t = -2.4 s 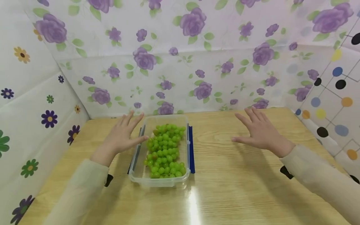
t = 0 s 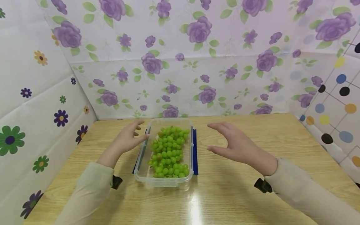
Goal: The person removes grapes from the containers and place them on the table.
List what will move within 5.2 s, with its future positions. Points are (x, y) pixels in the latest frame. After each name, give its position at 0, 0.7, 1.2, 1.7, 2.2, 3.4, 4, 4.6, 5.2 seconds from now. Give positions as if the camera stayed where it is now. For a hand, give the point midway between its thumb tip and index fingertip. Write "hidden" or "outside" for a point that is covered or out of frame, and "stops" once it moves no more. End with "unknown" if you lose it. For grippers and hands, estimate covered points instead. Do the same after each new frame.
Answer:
left hand: (145, 127) (148, 129) (147, 129) (147, 131) (146, 135) stops
right hand: (204, 136) (192, 141) (181, 145) (170, 153) (165, 162) (165, 172) (165, 174) (166, 174) (170, 171)

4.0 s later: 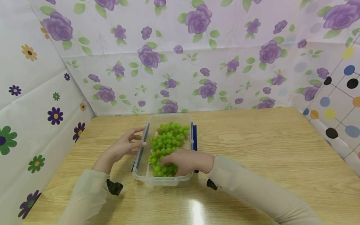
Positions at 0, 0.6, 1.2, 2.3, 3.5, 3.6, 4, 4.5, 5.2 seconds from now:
right hand: (165, 172) (165, 173) (170, 169) (172, 169) (173, 168) (173, 168) (173, 167) (173, 165) (172, 160)

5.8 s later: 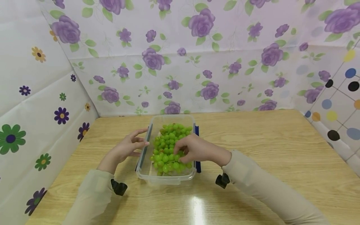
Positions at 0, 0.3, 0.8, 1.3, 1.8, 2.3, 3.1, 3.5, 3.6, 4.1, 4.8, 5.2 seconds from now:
bunch of green grapes: (171, 164) (171, 162) (171, 158) (172, 154) (179, 146) (188, 137) (202, 131) (206, 129) (208, 128) (212, 127) (216, 127) (216, 129)
right hand: (176, 157) (176, 156) (177, 153) (180, 150) (186, 141) (195, 134) (207, 129) (212, 127) (214, 127) (218, 127) (221, 128) (220, 130)

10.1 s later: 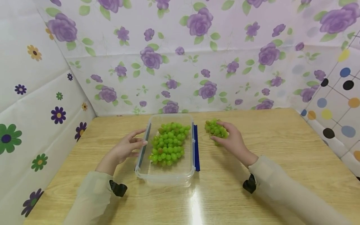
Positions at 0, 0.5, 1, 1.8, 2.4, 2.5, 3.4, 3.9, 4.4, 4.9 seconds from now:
right hand: (212, 129) (207, 131) (202, 133) (194, 134) (184, 138) (182, 139) (170, 144) (166, 150) (163, 151) (162, 152)

